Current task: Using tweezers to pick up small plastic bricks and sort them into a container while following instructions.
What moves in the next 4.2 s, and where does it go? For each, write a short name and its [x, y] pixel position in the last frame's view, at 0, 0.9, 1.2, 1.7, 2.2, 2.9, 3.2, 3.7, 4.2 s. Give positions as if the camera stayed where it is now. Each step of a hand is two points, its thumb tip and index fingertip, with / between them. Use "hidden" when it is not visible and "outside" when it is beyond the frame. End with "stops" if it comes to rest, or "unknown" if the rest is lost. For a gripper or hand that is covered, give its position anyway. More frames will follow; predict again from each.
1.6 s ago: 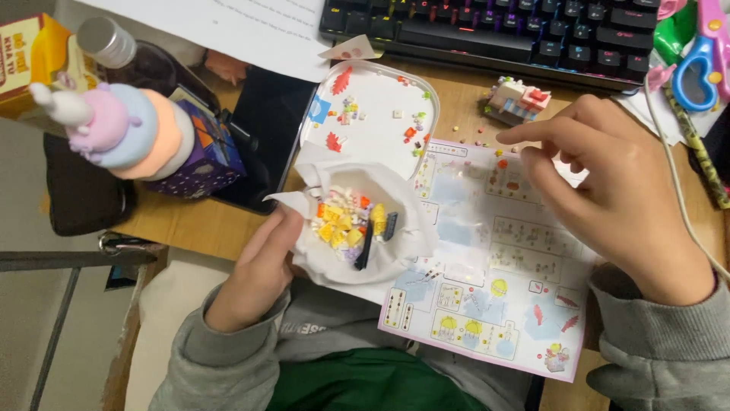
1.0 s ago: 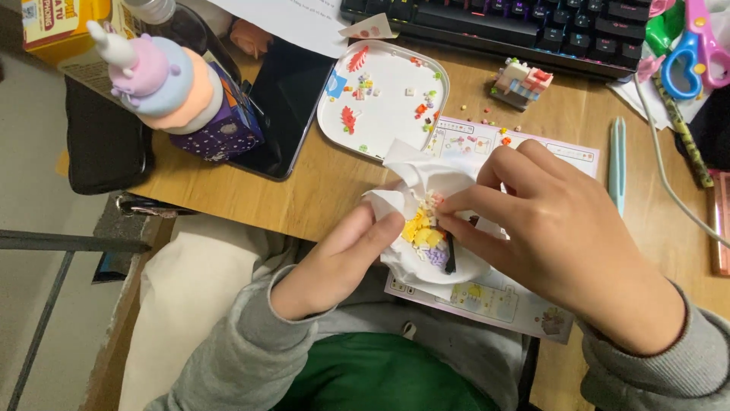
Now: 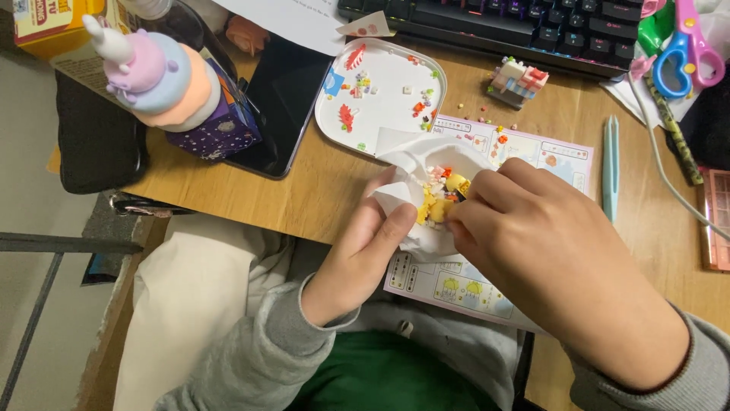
white tissue-lined bowl of small bricks: [439, 196] [429, 224] [414, 214] [470, 188] [467, 183] [483, 151] [473, 151] [462, 154] [456, 165]
light blue tweezers: [610, 168] [610, 168] [610, 168] [618, 162] [624, 157] outside [698, 39] [582, 96] [577, 115]
left hand: [406, 208]/[411, 169] [386, 235]/[382, 199] [370, 217]/[374, 191] [414, 194]/[439, 155] [435, 209]/[445, 159] [436, 166]/[443, 130] [428, 152]/[437, 117] [415, 150]/[426, 120] [407, 143]/[410, 125]
right hand: [457, 218]/[485, 240] [454, 261]/[458, 255] [586, 117]/[584, 115] [586, 164]/[616, 112] [620, 185]/[630, 141] outside/[626, 38] [637, 71]/[557, 88] [523, 143]/[530, 114] [524, 155]/[523, 144]

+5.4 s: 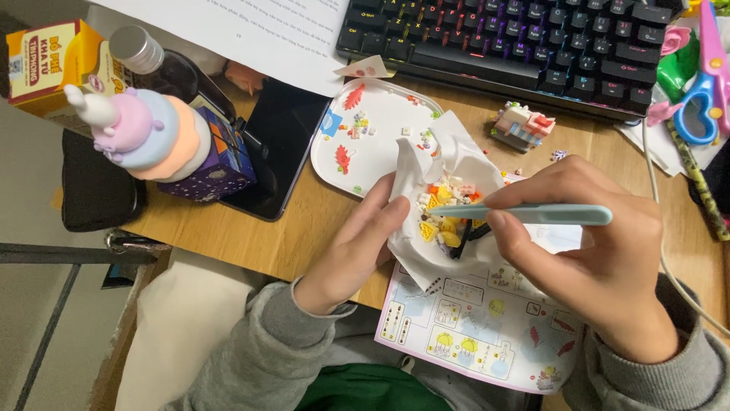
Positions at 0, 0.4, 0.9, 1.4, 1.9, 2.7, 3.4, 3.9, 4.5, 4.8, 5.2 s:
white tissue-lined bowl of small bricks: [449, 212] [449, 213] [450, 213] [449, 209] [413, 200] [447, 201] [447, 208] [448, 210] [448, 211] [433, 191] [425, 193]
light blue tweezers: [521, 213] [516, 216] [508, 220] [562, 207] [584, 176] [523, 214] [530, 202] [532, 198] [551, 216] [575, 204] [534, 209]
left hand: [402, 199]/[417, 163] [402, 201]/[417, 161] [402, 200]/[419, 164] [397, 201]/[407, 165] [360, 192]/[379, 152] [396, 194]/[408, 153] [395, 193]/[417, 157] [398, 195]/[425, 163] [397, 197]/[421, 158] [406, 220]/[398, 151] [381, 203]/[410, 161]
right hand: [490, 208]/[494, 202] [487, 211]/[489, 205] [480, 218]/[481, 207] [532, 202]/[537, 190] [565, 181]/[564, 176] [497, 221]/[491, 204] [504, 204]/[499, 191] [506, 200]/[503, 185] [519, 204]/[519, 196] [546, 189]/[544, 184] [506, 194]/[504, 194]

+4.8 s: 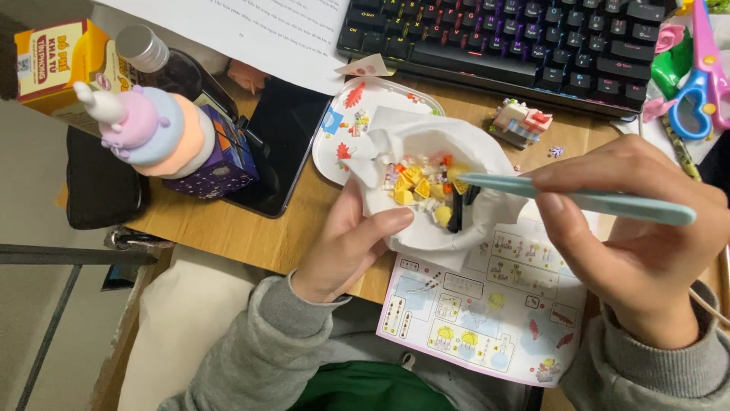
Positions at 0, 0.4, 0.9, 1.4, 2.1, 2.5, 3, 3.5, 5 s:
white tissue-lined bowl of small bricks: [433, 186] [426, 188] [426, 185] [429, 187] [428, 189] [433, 189] [443, 198] [440, 200] [431, 208]
light blue tweezers: [574, 196] [533, 201] [489, 221] [509, 236] [517, 213] [519, 219] [520, 226] [524, 227] [552, 50]
left hand: [408, 215]/[399, 148] [383, 198]/[411, 157] [380, 185]/[425, 158] [391, 216]/[416, 167] [392, 218]/[415, 173] [393, 216]/[414, 174] [389, 220]/[412, 181] [386, 218]/[403, 169] [377, 214]/[396, 172]
right hand: [545, 182]/[543, 177] [506, 187]/[504, 187] [469, 220]/[463, 207] [487, 218]/[478, 225] [492, 197]/[490, 199] [490, 201]/[487, 209] [488, 217]/[484, 219] [494, 214]/[489, 215] [538, 119]/[505, 86]

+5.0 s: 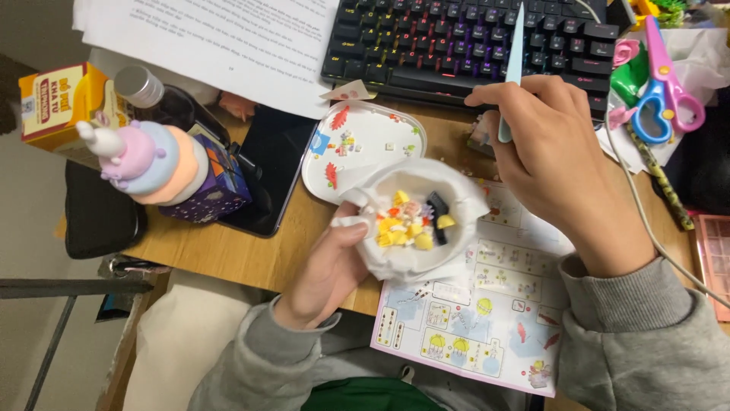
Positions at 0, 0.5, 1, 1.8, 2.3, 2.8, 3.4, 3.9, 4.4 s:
white tissue-lined bowl of small bricks: [415, 219] [334, 245] [335, 229] [339, 217] [339, 218] [346, 220] [409, 242] [430, 246] [425, 259]
light blue tweezers: [513, 71] [545, 68] [525, 243] [501, 257] [496, 253] [510, 249] [499, 273] [492, 266] [470, 261]
left hand: [364, 227]/[382, 186] [280, 254]/[303, 216] [282, 236]/[305, 196] [286, 224]/[314, 188] [285, 224]/[315, 190] [295, 226]/[322, 187] [358, 233]/[385, 201] [383, 235]/[410, 207] [372, 217]/[411, 201]
right hand: [508, 132]/[475, 104] [539, 123]/[501, 82] [512, 253]/[506, 234] [501, 269]/[490, 250] [497, 269]/[483, 247] [514, 260]/[506, 241] [496, 292]/[491, 256] [481, 275]/[474, 252] [475, 275]/[467, 248]

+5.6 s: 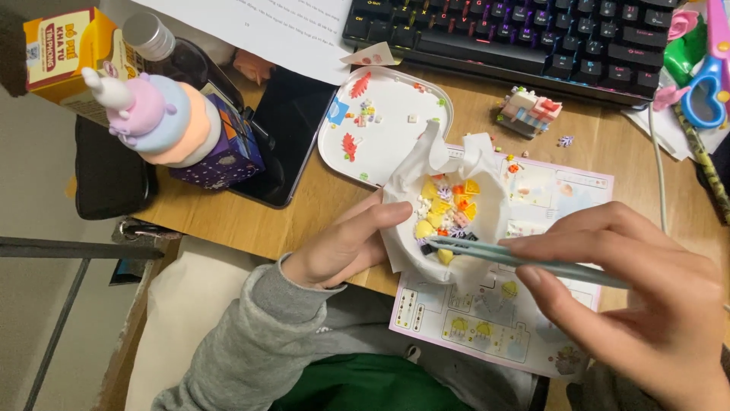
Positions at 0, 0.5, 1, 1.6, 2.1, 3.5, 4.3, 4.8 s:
white tissue-lined bowl of small bricks: [447, 215] [446, 220] [443, 220] [445, 218] [441, 213] [435, 213] [536, 56] [528, 82]
light blue tweezers: [527, 261] [523, 268] [536, 245] [482, 222] [565, 266] [474, 216] [679, 29] [586, 123]
left hand: [408, 208]/[441, 178] [408, 215]/[437, 197] [406, 218]/[434, 190] [408, 221]/[435, 191] [406, 222]/[433, 188] [431, 272]/[412, 154] [536, 121]/[516, 34] [532, 144]/[519, 36]
right hand: [526, 271]/[514, 240] [522, 271]/[515, 248] [535, 256]/[529, 233] [511, 249]/[501, 237] [557, 280]/[570, 235] [505, 246]/[493, 235] [682, 26]/[717, 16] [561, 133]/[587, 95]

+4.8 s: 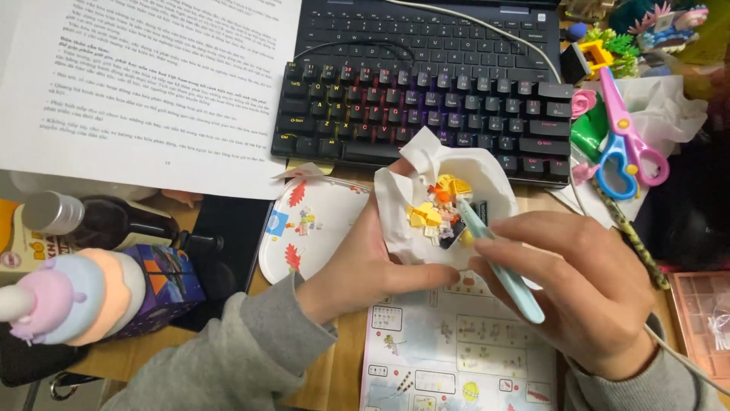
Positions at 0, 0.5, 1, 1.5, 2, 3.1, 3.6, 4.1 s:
white tissue-lined bowl of small bricks: [445, 208] [440, 205] [440, 206] [443, 206] [446, 212] [457, 217] stops
light blue tweezers: [500, 260] [481, 263] [515, 263] [503, 257] [521, 238] [543, 260] [545, 259] [579, 252]
left hand: [456, 277]/[431, 157] [448, 269]/[426, 156] [446, 270]/[427, 154] [447, 270]/[426, 154] [448, 277]/[434, 161] [449, 282]/[438, 182] [447, 278]/[440, 174] [444, 275]/[438, 175]
right hand: [480, 267]/[494, 236] [472, 272]/[466, 250] [499, 265]/[500, 251] [488, 263]/[495, 242] [507, 239]/[507, 232] [527, 251]/[533, 238] [529, 252]/[535, 231] [561, 243]/[579, 223]

